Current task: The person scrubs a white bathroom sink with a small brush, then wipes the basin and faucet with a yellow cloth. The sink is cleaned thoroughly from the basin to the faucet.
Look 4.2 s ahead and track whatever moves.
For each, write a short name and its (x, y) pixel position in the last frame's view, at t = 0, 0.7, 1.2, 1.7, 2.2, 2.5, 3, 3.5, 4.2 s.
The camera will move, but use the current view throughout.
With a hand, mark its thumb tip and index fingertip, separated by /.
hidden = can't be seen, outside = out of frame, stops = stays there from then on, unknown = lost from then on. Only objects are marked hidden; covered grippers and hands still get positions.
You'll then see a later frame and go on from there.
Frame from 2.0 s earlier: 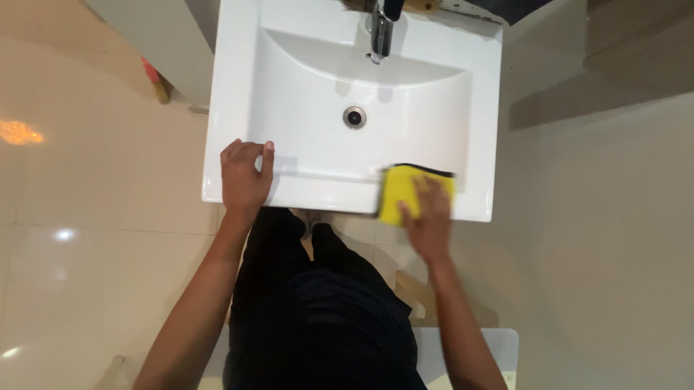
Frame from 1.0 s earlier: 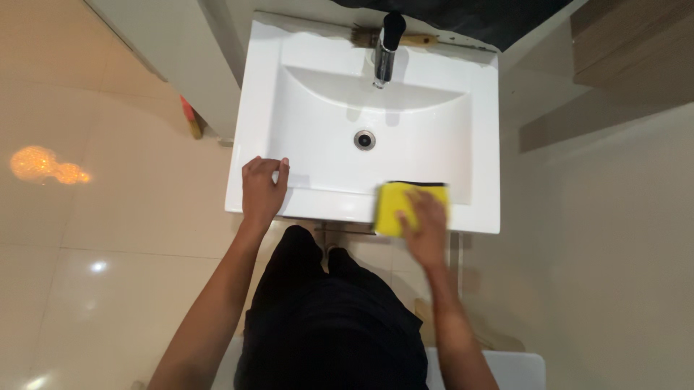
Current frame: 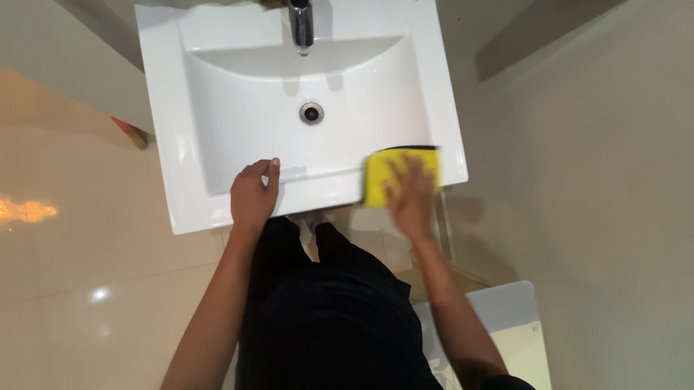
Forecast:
yellow cloth with black trim: (400, 175) (358, 164) (354, 190) (399, 174) (272, 191) (373, 179) (304, 184) (399, 177) (257, 204)
left hand: (277, 161)/(274, 166) (264, 164)/(266, 172) (229, 182)/(229, 185) (226, 173)/(226, 180) (217, 175)/(218, 184) (222, 175)/(222, 189) (213, 178)/(219, 186) (184, 189)/(207, 178) (177, 192)/(196, 179)
right hand: (384, 185)/(388, 161) (326, 165)/(350, 175) (342, 211)/(339, 188) (382, 157)/(388, 158) (240, 193)/(259, 185) (352, 180)/(356, 160) (268, 177)/(300, 194) (371, 182)/(379, 155) (238, 182)/(233, 165)

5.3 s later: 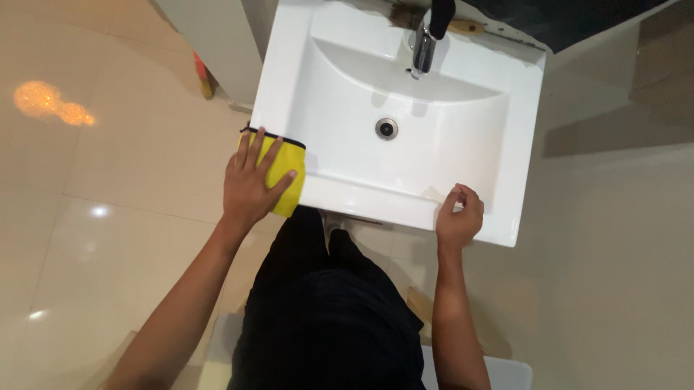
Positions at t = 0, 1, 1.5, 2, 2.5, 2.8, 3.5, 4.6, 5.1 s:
yellow cloth with black trim: (273, 169) (304, 11) (293, 47) (273, 160) (385, 193) (499, 221) (387, 177) (390, 193) (444, 198)
left hand: (292, 176)/(278, 139) outside (317, 39)/outside (297, 162)/(274, 131) (329, 164)/(326, 143) (333, 153)/(326, 136) (336, 154)/(333, 149) (313, 146)/(313, 141) (326, 149)/(317, 153)
right hand: (455, 192)/(457, 188) (398, 160)/(401, 165) (398, 159)/(397, 169) (395, 162)/(395, 171) (351, 187)/(359, 167) (468, 206)/(481, 190) (357, 152)/(368, 163) (370, 201)/(374, 175) (411, 177)/(421, 191)

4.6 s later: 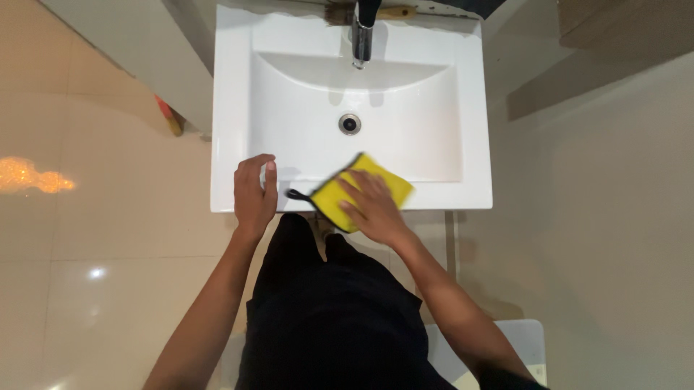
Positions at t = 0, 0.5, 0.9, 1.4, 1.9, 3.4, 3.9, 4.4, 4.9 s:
yellow cloth with black trim: (360, 192) (416, 185) (332, 190) (431, 181) (329, 186) (309, 189) (238, 182) (232, 135) (234, 49)
left hand: (271, 163)/(272, 159) (285, 163)/(280, 169) (282, 166)/(281, 165) (286, 162)/(283, 170) (272, 163)/(276, 160) (333, 186)/(325, 167) (272, 190)/(263, 165) (260, 131)/(237, 96) (248, 31)/(238, 7)
right hand: (342, 204)/(341, 178) (379, 171)/(394, 182) (303, 201)/(306, 178) (401, 167)/(413, 175) (297, 187)/(306, 183) (405, 160)/(409, 148) (409, 163)/(411, 154) (407, 161)/(409, 155) (417, 159)/(419, 155)

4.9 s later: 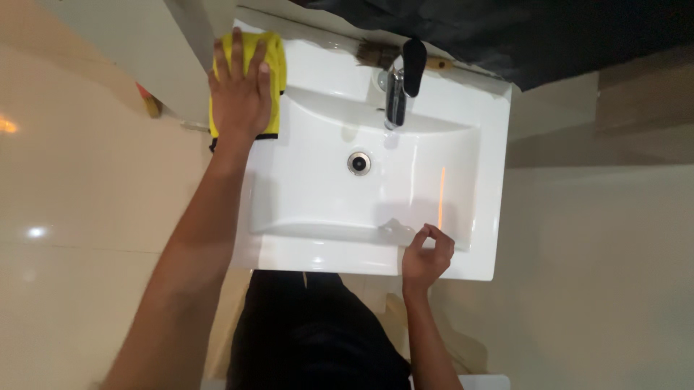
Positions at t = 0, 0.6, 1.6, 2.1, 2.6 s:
yellow cloth with black trim: (248, 85) (236, 191) (452, 278) (295, 257) (433, 273)
left hand: (267, 70)/(260, 40) (258, 187)/(254, 155) (288, 237)/(278, 228) (248, 240)/(258, 221) (277, 240)/(280, 230)
right hand: (424, 230)/(427, 226) (422, 228)/(422, 224) (423, 267)/(434, 255) (258, 247)/(272, 235) (404, 254)/(412, 252)

